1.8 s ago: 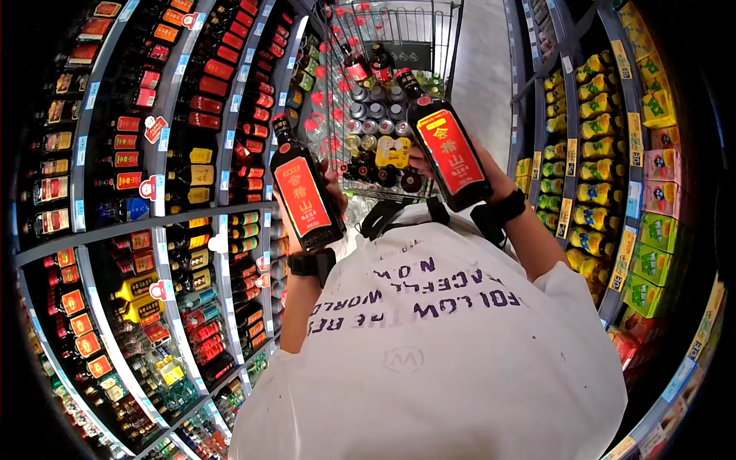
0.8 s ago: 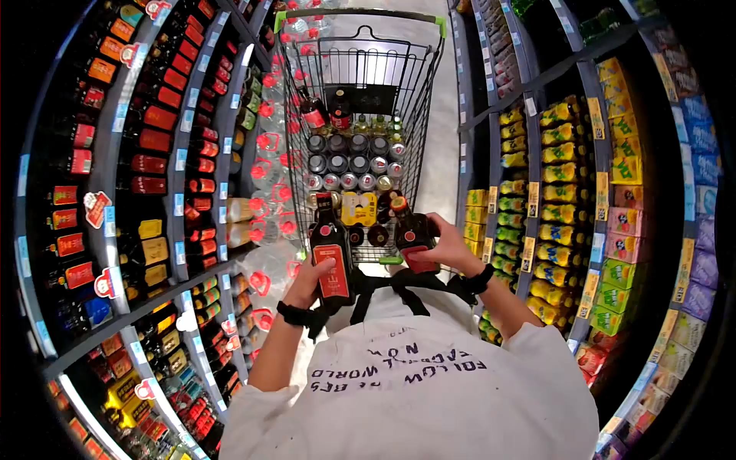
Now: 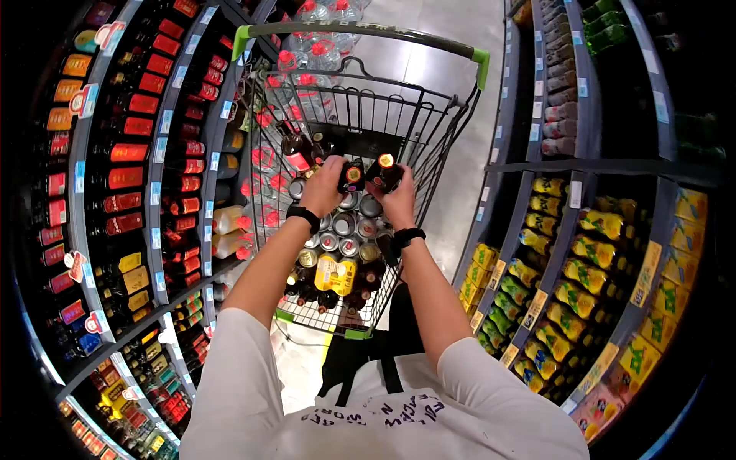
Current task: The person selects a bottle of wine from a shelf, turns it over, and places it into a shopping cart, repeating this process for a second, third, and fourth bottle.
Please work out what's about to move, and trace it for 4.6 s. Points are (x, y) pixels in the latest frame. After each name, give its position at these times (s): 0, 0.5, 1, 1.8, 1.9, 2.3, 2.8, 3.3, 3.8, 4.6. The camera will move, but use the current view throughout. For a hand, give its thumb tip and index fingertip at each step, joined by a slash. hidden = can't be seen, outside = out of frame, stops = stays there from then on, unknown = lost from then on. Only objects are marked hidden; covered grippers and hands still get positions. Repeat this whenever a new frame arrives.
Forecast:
dark wine bottle with red label: (351, 178) (354, 163) (349, 150) (354, 155) stops
dark wine bottle with red label: (385, 172) (385, 161) stops
dark wine bottle with red label: (68, 314) (68, 314) (68, 314) (68, 314) (68, 314) (68, 314) (68, 314) (68, 314) (68, 312) (68, 350)
left hand: (344, 190)/(347, 159) (351, 170)/(354, 142) (346, 159)/(348, 131) (353, 168)/(332, 141) (346, 177)/(326, 154) (241, 264)/(233, 251) (133, 366)/(126, 359) (95, 384)/(85, 377) (85, 364)/(73, 355) (97, 380)/(84, 371)
right hand: (370, 183)/(397, 162) (375, 169)/(397, 148) (373, 168)/(390, 144) (373, 168)/(397, 152) (377, 169)/(398, 153) (381, 203)/(388, 188) (258, 330)/(258, 319) (123, 374)/(117, 367) (68, 319)/(60, 300) (78, 352)/(59, 333)

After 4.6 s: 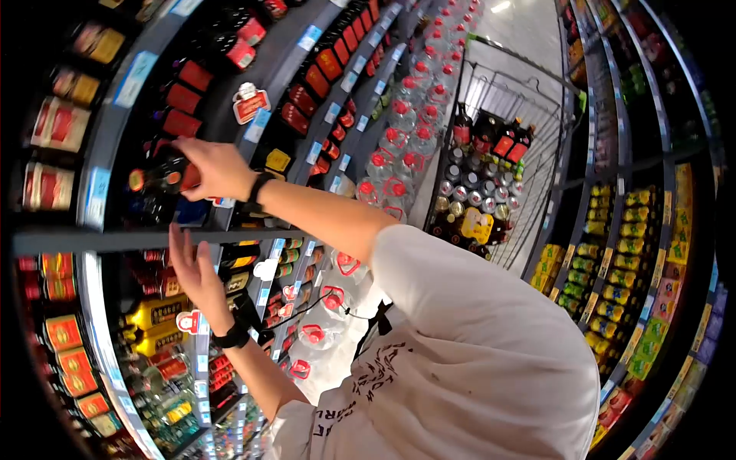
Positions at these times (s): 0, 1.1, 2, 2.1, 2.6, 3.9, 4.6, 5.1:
dark wine bottle with red label: (170, 176) (457, 307) (567, 295) (560, 278) (541, 240) (553, 241) (556, 245) (579, 258)
left hand: (201, 241)/(173, 224) (374, 304)/(444, 250) (533, 305)/(579, 231) (527, 276)/(559, 208) (491, 223)/(555, 193) (552, 260)/(553, 199) (556, 223)/(576, 223) (560, 231)/(584, 228)
right hand: (187, 190)/(179, 140) (472, 349)/(516, 306) (558, 324)/(602, 281) (552, 314)/(599, 266) (559, 304)/(565, 247) (544, 293)/(566, 244) (582, 281)/(562, 258) (552, 309)/(586, 261)

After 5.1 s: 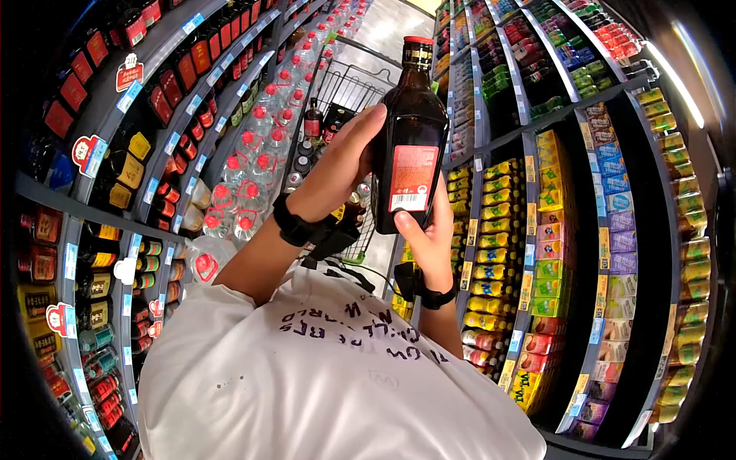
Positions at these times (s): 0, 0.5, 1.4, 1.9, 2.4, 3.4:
dark wine bottle with red label: (411, 144) (404, 153) (405, 169) (383, 174) (388, 191) (398, 138)
left hand: (375, 102)/(407, 113) (376, 120)/(406, 127) (388, 143)/(397, 130) (379, 158)/(375, 148) (400, 173)/(400, 161) (403, 135)/(404, 129)
right hand: (397, 205)/(424, 159) (448, 185)/(417, 167) (440, 196)/(407, 183) (406, 197)/(388, 193) (377, 220)/(389, 198) (388, 144)/(383, 146)

